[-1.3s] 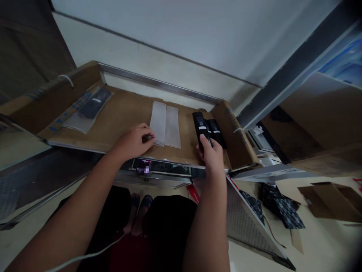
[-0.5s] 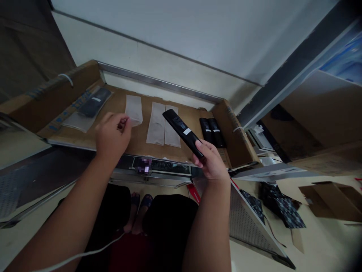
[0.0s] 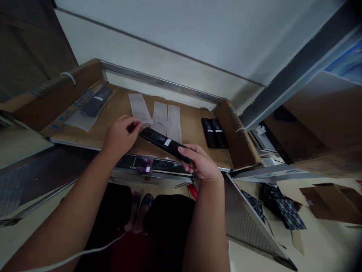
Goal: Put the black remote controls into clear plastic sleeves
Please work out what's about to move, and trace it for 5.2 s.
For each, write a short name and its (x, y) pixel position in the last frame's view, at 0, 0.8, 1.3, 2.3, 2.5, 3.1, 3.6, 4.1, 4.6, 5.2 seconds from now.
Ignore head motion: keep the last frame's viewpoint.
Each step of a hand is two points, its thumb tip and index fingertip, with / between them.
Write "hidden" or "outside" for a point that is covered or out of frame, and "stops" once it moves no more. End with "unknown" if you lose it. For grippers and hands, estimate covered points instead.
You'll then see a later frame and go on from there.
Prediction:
black remote control: (165, 144) (163, 137) (159, 136) (149, 134) (146, 131) (137, 121) (132, 120) (131, 123) (132, 124) (135, 127)
clear plastic sleeve: (140, 109) (139, 109) (131, 108) (140, 114) (142, 115) (136, 121) (131, 122) (133, 128) (134, 130) (137, 132)
left hand: (142, 125)/(142, 125) (140, 126)/(142, 123) (140, 126)/(141, 123) (142, 129)/(141, 128) (141, 130)/(139, 129) (144, 141)/(142, 140) (138, 145)/(137, 144) (124, 131)/(126, 129) (120, 134)/(127, 135) (120, 124)/(125, 119)
right hand: (178, 147)/(178, 155) (173, 139)/(175, 150) (167, 140)/(169, 150) (150, 140)/(155, 134) (147, 137)/(155, 135) (144, 132)/(147, 132) (143, 137)/(142, 134) (151, 149)/(147, 147) (154, 154)/(146, 142) (147, 158)/(139, 159)

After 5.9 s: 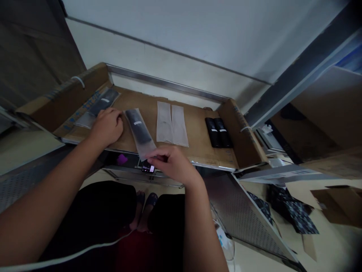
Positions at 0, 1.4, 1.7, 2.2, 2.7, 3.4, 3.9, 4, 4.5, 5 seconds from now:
black remote control: (138, 126) (112, 107) stops
black remote control: (213, 132) (209, 133) (207, 133) (190, 143) (184, 145) (174, 141) (173, 141) (171, 141) (169, 139) (171, 137)
clear plastic sleeve: (140, 133) (107, 114) stops
clear plastic sleeve: (164, 122) (164, 122) (166, 122) (160, 113) (159, 114) (143, 110) stops
left hand: (119, 117)/(123, 113) (166, 141)/(166, 136) (166, 141)/(167, 141) (161, 131)/(163, 131) (162, 130)/(165, 130) (158, 128)/(162, 126) (153, 131)/(158, 125) (153, 132)/(158, 125) (153, 129)/(152, 124) (151, 129)/(151, 125)
right hand: (151, 157)/(146, 157) (204, 142)/(212, 142) (204, 139)/(211, 142) (202, 148)/(201, 154) (195, 148)/(196, 156) (176, 144)/(174, 138) (179, 144)/(176, 140) (176, 145)/(174, 140) (174, 143)/(172, 134) (179, 140)/(174, 135)

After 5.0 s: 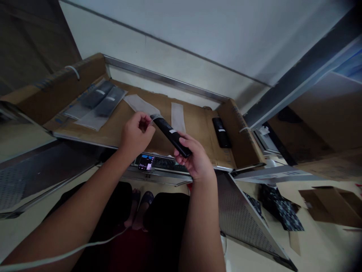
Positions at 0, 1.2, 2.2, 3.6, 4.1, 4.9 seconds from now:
black remote control: (171, 135) (169, 136) (162, 132) (157, 123) (151, 118) (147, 122)
clear plastic sleeve: (141, 106) (143, 109) (151, 113) (152, 114) (150, 118) (149, 124)
left hand: (151, 126)/(150, 122) (154, 132)/(155, 126) (162, 134)/(164, 134) (152, 132)/(152, 130) (159, 138)/(157, 136) (149, 122)/(143, 124)
right hand: (180, 138)/(173, 133) (172, 143)/(173, 139) (162, 137)/(168, 131) (157, 135)/(164, 130) (159, 135)/(165, 130) (159, 133)/(158, 130)

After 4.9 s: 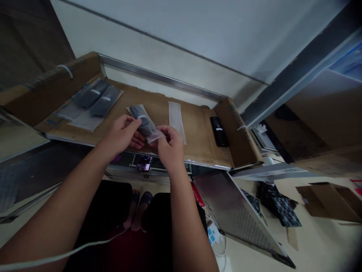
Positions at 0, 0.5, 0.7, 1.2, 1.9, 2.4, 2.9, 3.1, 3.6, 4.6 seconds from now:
black remote control: (143, 122) (129, 110) (127, 108) (128, 107) (128, 107) (138, 114) (140, 116) (143, 117) (133, 115) (127, 116)
clear plastic sleeve: (145, 124) (135, 116) (134, 116) (135, 116) (134, 116) (141, 121) (142, 124) (145, 125) (133, 120) (123, 123)
left hand: (145, 121)/(139, 124) (138, 111)/(124, 100) (135, 111)/(123, 99) (139, 112)/(125, 98) (138, 114)/(124, 98) (143, 118)/(134, 102) unknown
right hand: (156, 132)/(155, 130) (160, 146)/(161, 134) (150, 140)/(157, 133) (151, 142)/(151, 142) (152, 145)/(150, 146) (146, 140)/(151, 124) (151, 144)/(148, 128) (152, 144)/(150, 128) (139, 141)/(143, 129) (169, 136)/(168, 135)

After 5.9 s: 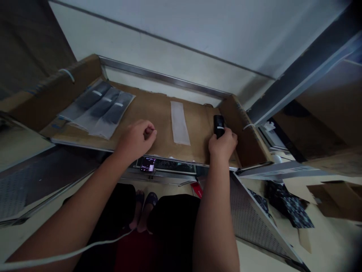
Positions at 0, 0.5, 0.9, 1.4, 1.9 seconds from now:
black remote control: (220, 130) (211, 132) (212, 126) (208, 144) (207, 158)
left hand: (154, 132)/(154, 132) (144, 117)/(141, 110) (169, 133)/(167, 129) (177, 146)/(176, 141) (178, 140)/(178, 141)
right hand: (217, 137)/(223, 129) (207, 137)/(214, 135) (212, 127)/(214, 133) (217, 145)/(213, 143) (220, 159)/(212, 155)

